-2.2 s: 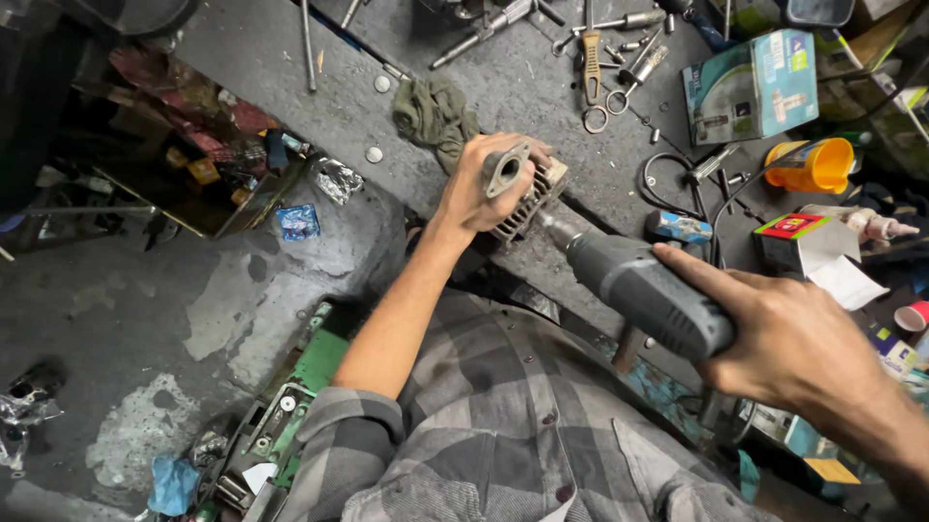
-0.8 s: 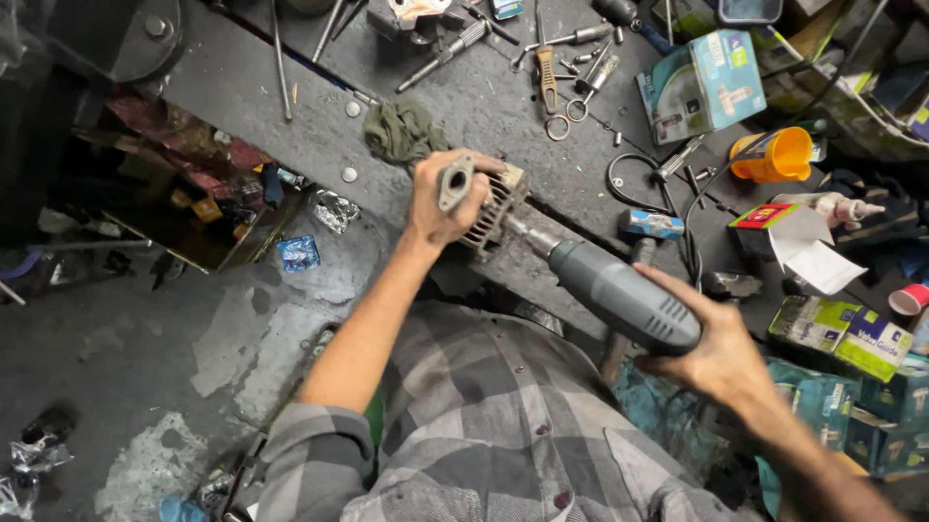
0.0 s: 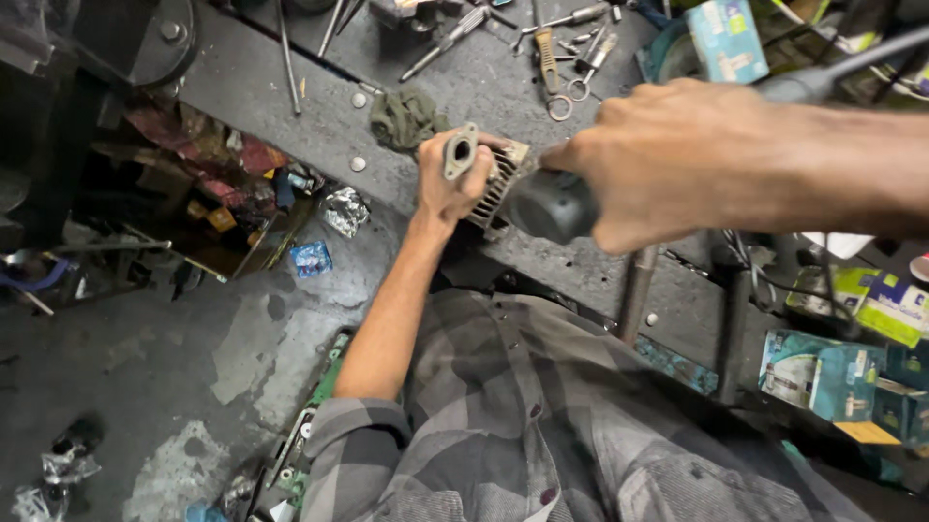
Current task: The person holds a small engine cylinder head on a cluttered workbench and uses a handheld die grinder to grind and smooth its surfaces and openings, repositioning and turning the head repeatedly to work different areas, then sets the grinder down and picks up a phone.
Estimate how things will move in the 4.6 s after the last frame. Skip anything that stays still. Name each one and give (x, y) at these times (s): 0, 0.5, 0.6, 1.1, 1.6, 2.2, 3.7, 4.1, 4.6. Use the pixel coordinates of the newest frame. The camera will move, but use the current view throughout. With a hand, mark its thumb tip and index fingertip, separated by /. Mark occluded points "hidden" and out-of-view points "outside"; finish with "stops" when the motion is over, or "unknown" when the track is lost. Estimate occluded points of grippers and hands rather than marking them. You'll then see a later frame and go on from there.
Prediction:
finned metal cylinder head with intake pipe: (493, 178) (483, 189) (484, 189) (471, 177) (474, 172) (484, 193) (494, 192) (491, 180) (486, 180)
gray corded drill-style die grinder: (555, 206) (688, 239) (676, 244) (620, 212) (595, 280) (632, 284) (634, 281) (625, 227) (603, 286)
left hand: (486, 149)/(499, 144) (458, 170)/(464, 145) (467, 171)/(469, 139) (466, 167)/(473, 136) (460, 165)/(466, 134) (478, 166)/(504, 151) (479, 168)/(494, 149) (480, 163)/(487, 141) (475, 167)/(476, 139)
right hand: (638, 198)/(571, 161) (728, 319)/(712, 209) (708, 324)/(701, 226) (669, 276)/(637, 180) (633, 331)/(622, 239) (655, 355)/(655, 261) (642, 354)/(659, 268) (670, 284)/(637, 184) (653, 344)/(633, 254)

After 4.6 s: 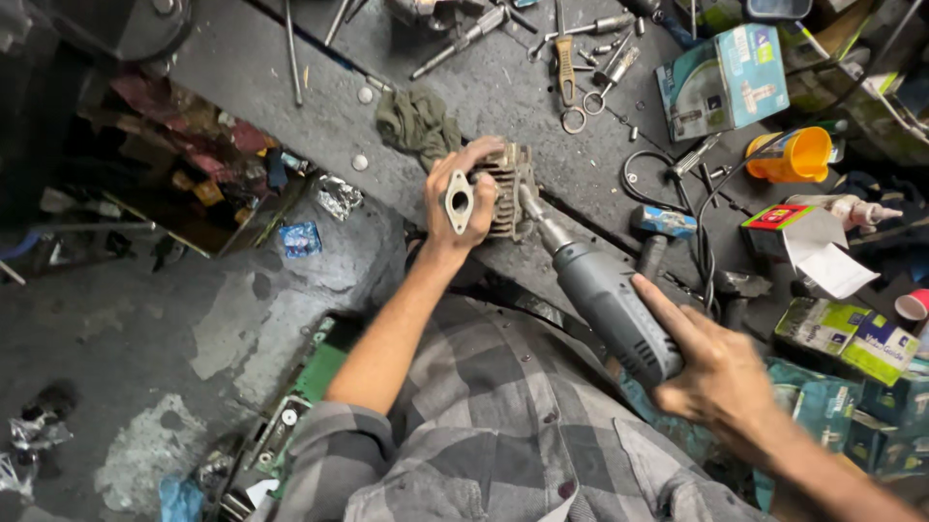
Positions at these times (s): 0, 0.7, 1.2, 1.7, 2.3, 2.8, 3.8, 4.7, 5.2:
finned metal cylinder head with intake pipe: (502, 191) (516, 201) (513, 202) (499, 197) (457, 183) (520, 145) (517, 141) (518, 142) (511, 147)
gray corded drill-style die grinder: (610, 307) (671, 277) (670, 178) (663, 301) (666, 283) (630, 281) (633, 258) (560, 301) (610, 312)
left hand: (493, 178)/(495, 147) (517, 186)/(532, 172) (515, 183)/(527, 168) (455, 144)/(438, 112) (414, 229)/(406, 201) (503, 195)/(490, 129) (501, 196)/(498, 128) (501, 200)/(498, 132) (491, 197)/(486, 133)
right hand: (654, 370)/(644, 279) (699, 354)/(687, 257) (742, 225)/(717, 174) (679, 375)/(666, 334) (680, 356)/(665, 324) (642, 345)/(654, 273) (659, 327)/(655, 247) (584, 376)/(589, 281) (618, 369)/(641, 300)

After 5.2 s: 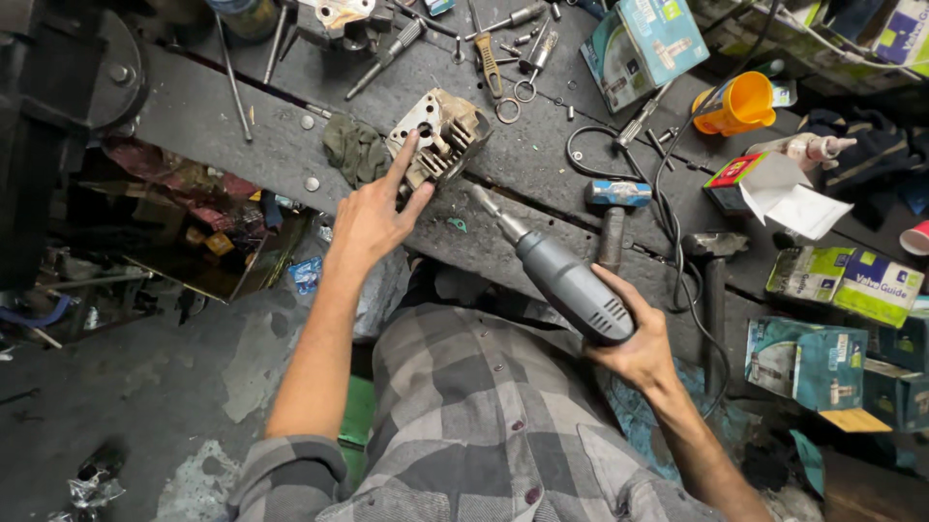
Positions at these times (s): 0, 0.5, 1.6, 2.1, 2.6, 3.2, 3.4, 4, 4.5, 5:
gray corded drill-style die grinder: (569, 284) (550, 247) (558, 222) (499, 286) (522, 269) (562, 214) (565, 224) (556, 248) (554, 243) (521, 273)
left hand: (430, 190)/(411, 130) (421, 191)/(407, 131) (422, 193)/(412, 134) (427, 187)/(417, 127) (429, 187)/(419, 129) (402, 188)/(403, 133) stops
right hand: (586, 341)/(596, 267) (561, 307)/(576, 230) (598, 281)/(577, 196) (526, 360)/(510, 267) (545, 329)/(547, 243) (605, 266)/(578, 243) (611, 274)/(587, 255) (590, 301)/(573, 269) (582, 301)/(569, 282) (525, 317)/(539, 255)

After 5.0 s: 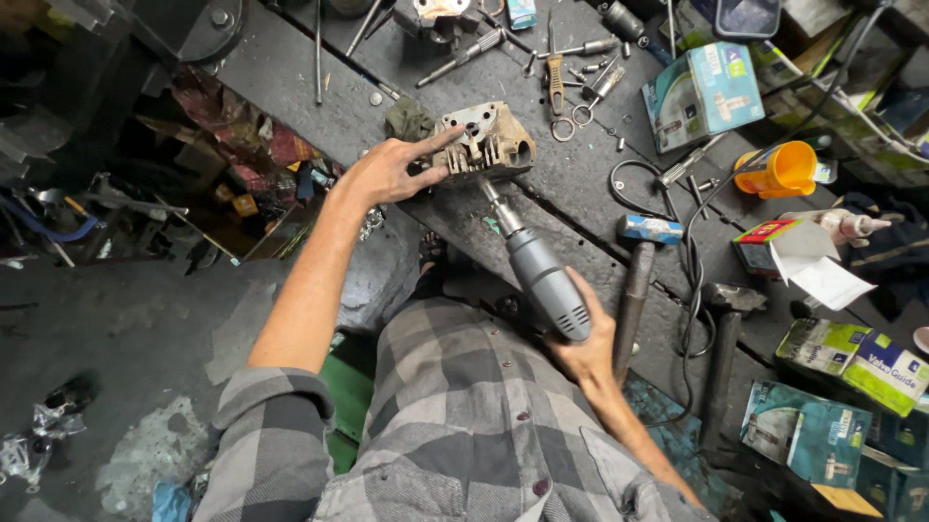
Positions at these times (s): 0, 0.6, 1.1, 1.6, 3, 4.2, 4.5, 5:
finned metal cylinder head with intake pipe: (482, 144) (479, 146) (492, 159) (505, 189) (494, 164) (494, 183) stops
gray corded drill-style die grinder: (546, 283) (611, 321) (638, 354) (626, 339) (575, 246) (579, 302) (569, 305) (557, 299)
left hand: (446, 176)/(461, 125) (414, 181)/(397, 155) (570, 156)/(580, 132) (524, 164)/(524, 151) (499, 150)/(510, 133) (504, 148)/(517, 140) stops
right hand: (540, 326)/(567, 269) (609, 382)/(636, 317) (637, 421)/(663, 352) (628, 403)/(649, 335) (647, 306)/(610, 205) (583, 377)/(601, 285) (563, 365)/(599, 287) (550, 354)/(586, 281)

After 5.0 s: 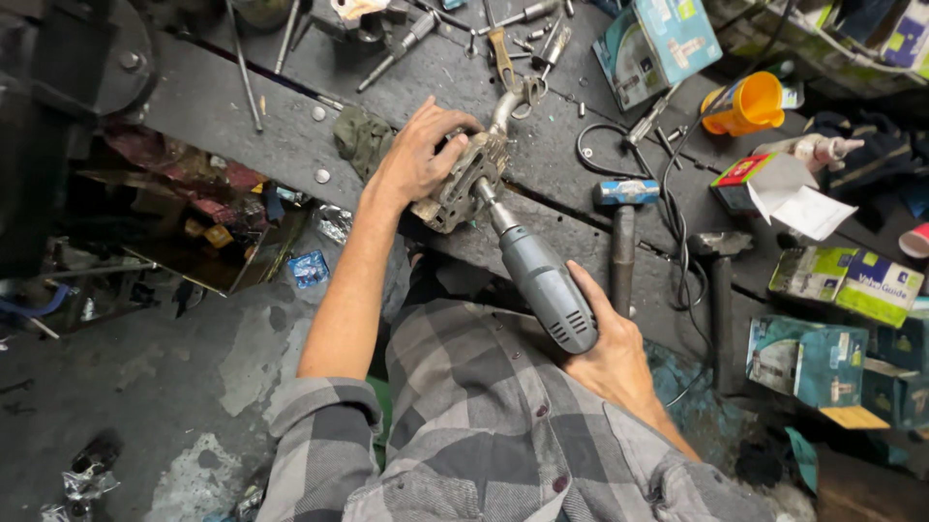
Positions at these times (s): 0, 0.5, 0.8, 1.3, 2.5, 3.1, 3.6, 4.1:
gray corded drill-style die grinder: (546, 286) (609, 304) (585, 285) (580, 286) (611, 296) (586, 288) (589, 298) (595, 299)
left hand: (462, 141)/(473, 127) (536, 228)/(542, 197) (598, 336)/(589, 267) (588, 337)/(581, 268) (506, 150)/(498, 127) (506, 152)/(516, 149) stops
right hand: (550, 342)/(572, 263) (615, 368)/(628, 289) (591, 349)/(600, 273) (575, 344)/(591, 274) (623, 361)/(632, 285) (601, 354)/(600, 277) (603, 362)/(602, 293) (606, 363)/(616, 287)

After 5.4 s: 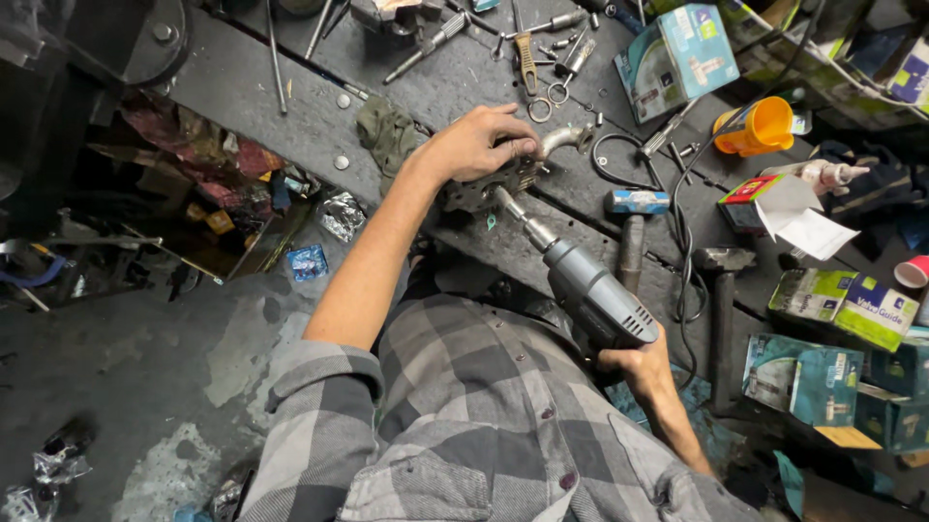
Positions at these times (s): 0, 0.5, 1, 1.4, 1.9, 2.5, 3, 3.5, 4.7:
gray corded drill-style die grinder: (595, 293) (596, 282) (612, 259) (593, 264) (531, 312) (589, 299) (587, 259) (590, 245) (590, 266)
left hand: (533, 147)/(539, 142) (535, 146)/(537, 143) (535, 145)/(541, 145) (532, 140)/(544, 132) (532, 133)/(543, 125) (517, 141)/(525, 135) (504, 151)/(512, 148) (495, 153)/(511, 150) (508, 138)/(518, 140)
right hand: (605, 356)/(605, 321) (615, 343)/(614, 317) (643, 322)/(632, 283) (619, 326)/(608, 243) (538, 364)/(565, 285) (604, 363)/(613, 289) (625, 313)/(596, 226) (679, 292)/(618, 212) (622, 319)/(608, 235)

